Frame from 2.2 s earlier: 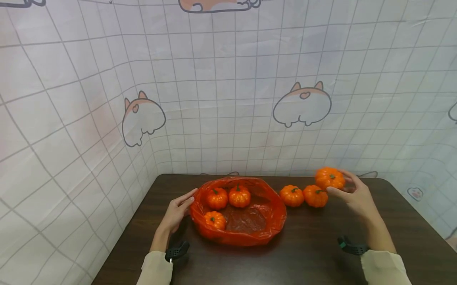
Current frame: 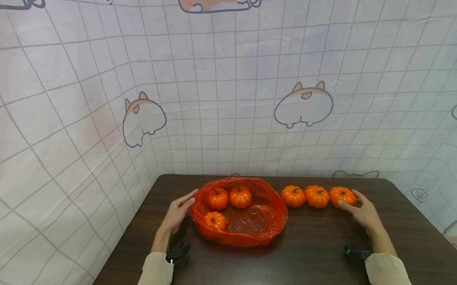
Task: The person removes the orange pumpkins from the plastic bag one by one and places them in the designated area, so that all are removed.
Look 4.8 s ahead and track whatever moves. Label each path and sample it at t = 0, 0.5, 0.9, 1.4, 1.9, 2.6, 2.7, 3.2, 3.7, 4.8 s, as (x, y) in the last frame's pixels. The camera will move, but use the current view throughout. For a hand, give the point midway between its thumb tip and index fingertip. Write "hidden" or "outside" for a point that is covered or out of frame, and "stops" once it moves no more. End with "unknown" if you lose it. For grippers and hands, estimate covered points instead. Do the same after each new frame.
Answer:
small orange pumpkin: (241, 197) (241, 197) (241, 197) (241, 197) (241, 197) (241, 197) (240, 197) (239, 198) (240, 201) (256, 204)

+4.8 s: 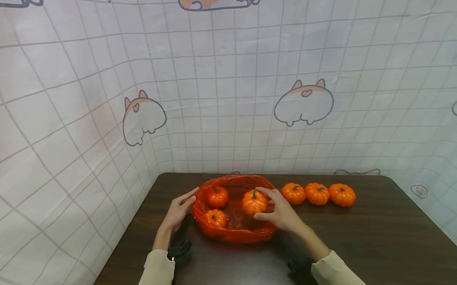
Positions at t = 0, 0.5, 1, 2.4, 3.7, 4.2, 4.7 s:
small orange pumpkin: (255, 203) (267, 206) (280, 208) (310, 205) (312, 210) stops
right hand: (253, 199) (265, 201) (278, 204) (307, 200) (309, 206) stops

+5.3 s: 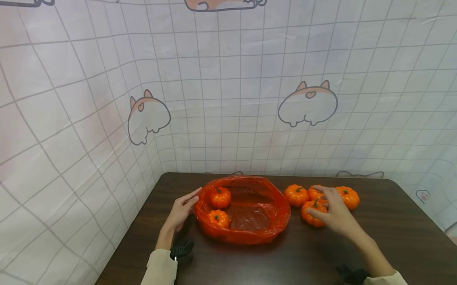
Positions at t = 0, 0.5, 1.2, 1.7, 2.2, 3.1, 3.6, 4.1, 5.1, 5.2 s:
small orange pumpkin: (218, 219) (218, 219) (218, 219) (218, 219) (220, 217) (228, 215) (237, 213) (252, 212) (282, 206) (285, 206)
right hand: (304, 195) (257, 200) (225, 212) (219, 213) (220, 215) (227, 208) (237, 206) (252, 205) (281, 201) (284, 200)

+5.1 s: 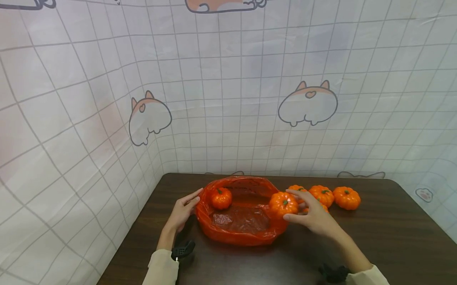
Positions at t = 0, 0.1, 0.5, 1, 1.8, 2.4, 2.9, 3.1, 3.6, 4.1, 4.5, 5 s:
small orange pumpkin: (283, 206) (286, 205) (301, 202) (318, 196) (338, 201) (343, 209) (343, 215) stops
right hand: (282, 200) (285, 200) (298, 196) (316, 190) (335, 194) (340, 202) (342, 207) (343, 208) (343, 208) (342, 203) (318, 195) (268, 204)

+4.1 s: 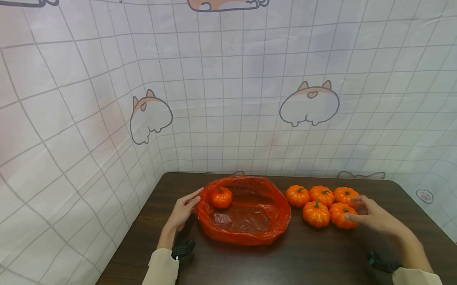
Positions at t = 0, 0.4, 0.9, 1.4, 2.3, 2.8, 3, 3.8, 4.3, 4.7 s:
small orange pumpkin: (221, 198) (221, 198) (221, 198) (221, 198) (221, 198) (221, 197) (222, 197) (228, 202) (232, 202) (239, 202)
right hand: (342, 204) (319, 195) (268, 204) (237, 201) (223, 194) (222, 194) (222, 194) (228, 198) (234, 198) (240, 197)

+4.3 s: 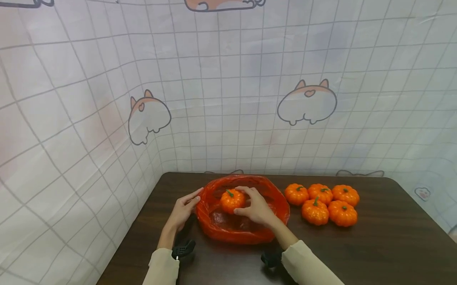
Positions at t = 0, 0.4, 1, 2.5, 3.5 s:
small orange pumpkin: (232, 201) (239, 201) (254, 203) (332, 208) (337, 229)
right hand: (233, 197) (240, 196) (255, 199) (332, 204) (336, 226)

